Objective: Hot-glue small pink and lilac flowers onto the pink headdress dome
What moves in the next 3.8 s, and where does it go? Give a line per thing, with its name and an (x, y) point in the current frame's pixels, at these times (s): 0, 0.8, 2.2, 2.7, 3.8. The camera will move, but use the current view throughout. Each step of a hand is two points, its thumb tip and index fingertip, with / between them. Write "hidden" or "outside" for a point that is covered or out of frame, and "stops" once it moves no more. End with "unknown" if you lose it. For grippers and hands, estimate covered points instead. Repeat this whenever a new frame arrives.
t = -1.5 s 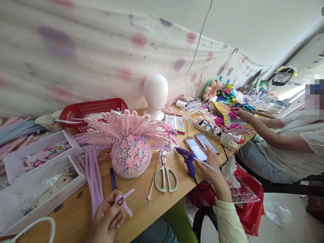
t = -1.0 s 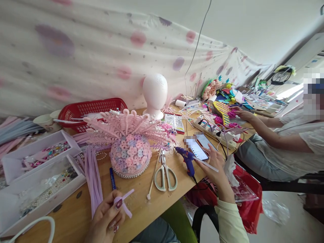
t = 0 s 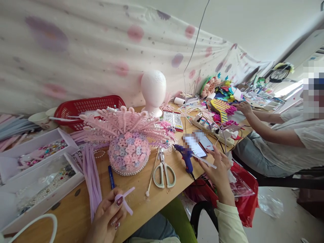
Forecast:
left hand: (123, 195)/(119, 202) (124, 194)/(120, 202) (119, 196)/(116, 208) (119, 195)/(117, 206) (122, 198)/(121, 206)
right hand: (199, 158)/(211, 145) (202, 150)/(205, 140) (200, 141)/(195, 143) (201, 145)/(195, 148) (194, 156)/(207, 142)

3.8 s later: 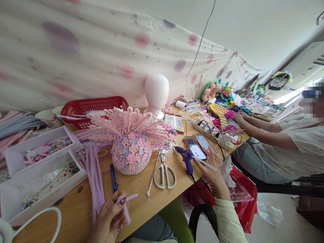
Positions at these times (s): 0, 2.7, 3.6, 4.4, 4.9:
lilac pipe-cleaner flower piece: (125, 201) hidden (121, 204) (121, 204) (118, 209)
right hand: (194, 159)/(207, 145) (199, 151)/(197, 146) (209, 152)/(208, 143) (206, 153)/(206, 147) (200, 151)/(199, 146)

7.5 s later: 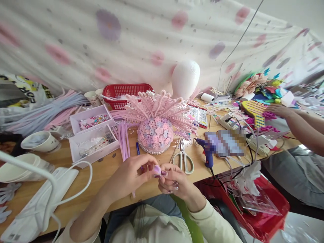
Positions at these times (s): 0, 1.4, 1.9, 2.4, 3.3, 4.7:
lilac pipe-cleaner flower piece: (157, 171) (149, 164) (142, 166) (141, 167) (141, 162) (144, 161)
left hand: (156, 169)/(156, 172) (142, 172)/(148, 165) (139, 173)/(138, 162) (135, 170)/(133, 165) (133, 164)/(137, 168) (137, 166)/(144, 164)
right hand: (159, 173)/(163, 182) (151, 170)/(146, 164) (147, 171)/(140, 163) (145, 170)/(140, 163) (145, 168)/(140, 161) (145, 168)/(144, 160)

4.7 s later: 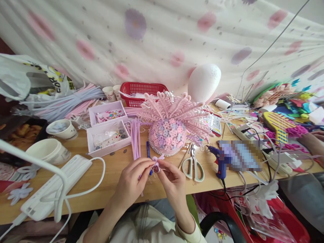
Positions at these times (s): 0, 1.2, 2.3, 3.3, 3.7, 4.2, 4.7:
lilac pipe-cleaner flower piece: (157, 162) (150, 167) (149, 168) (153, 171) (153, 172) (154, 172) (156, 173)
left hand: (149, 166)/(156, 164) (149, 165)/(148, 167) (147, 165)/(147, 175) (149, 167)/(153, 172) (153, 164)/(154, 165) (152, 164)/(153, 167) (151, 173)/(157, 176)
right hand: (157, 168)/(156, 160) (152, 171)/(150, 168) (151, 176)/(148, 181) (156, 170)/(155, 179) (155, 171)/(156, 182) (157, 167)/(154, 183) (157, 166)/(162, 185)

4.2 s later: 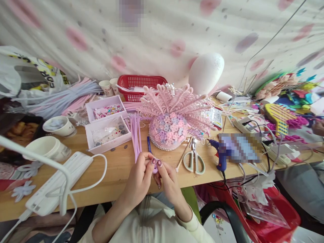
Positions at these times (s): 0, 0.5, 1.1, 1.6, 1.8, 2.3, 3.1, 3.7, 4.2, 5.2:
left hand: (153, 159)/(154, 162) (153, 168)/(159, 171) (154, 171)/(160, 174) (154, 171)/(159, 175) (153, 169)/(158, 172) (156, 165)/(156, 171) (156, 170)/(158, 177) (156, 166)/(151, 177) (156, 164)/(151, 174) (149, 160)/(148, 171)
right hand: (158, 162)/(156, 177) (159, 162)/(164, 179) (160, 163)/(163, 182) (157, 162)/(166, 181) (157, 162)/(166, 179) (158, 158)/(160, 174) (161, 160)/(162, 177) (159, 165)/(156, 182) (160, 163)/(157, 181) (155, 169)/(154, 180)

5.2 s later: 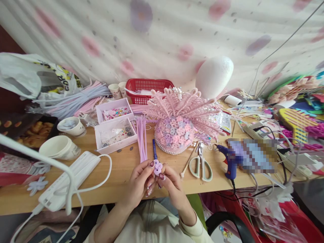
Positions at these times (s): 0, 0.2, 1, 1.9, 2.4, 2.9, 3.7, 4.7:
lilac pipe-cleaner flower piece: (157, 168) (159, 168) (164, 174) (161, 175) (160, 170) (161, 169) (163, 163) (161, 164)
left hand: (155, 163)/(154, 174) (155, 165)/(154, 179) (157, 174)/(162, 171) (161, 173)/(158, 180) (158, 165)/(157, 176) (162, 163)/(161, 174) (163, 158)/(160, 168) (164, 161)/(159, 169)
right hand: (161, 173)/(160, 184) (161, 171)/(159, 182) (166, 165)/(165, 180) (161, 171)/(168, 184) (164, 167)/(162, 178) (165, 165)/(163, 177) (165, 168)/(162, 175) (162, 170)/(163, 177)

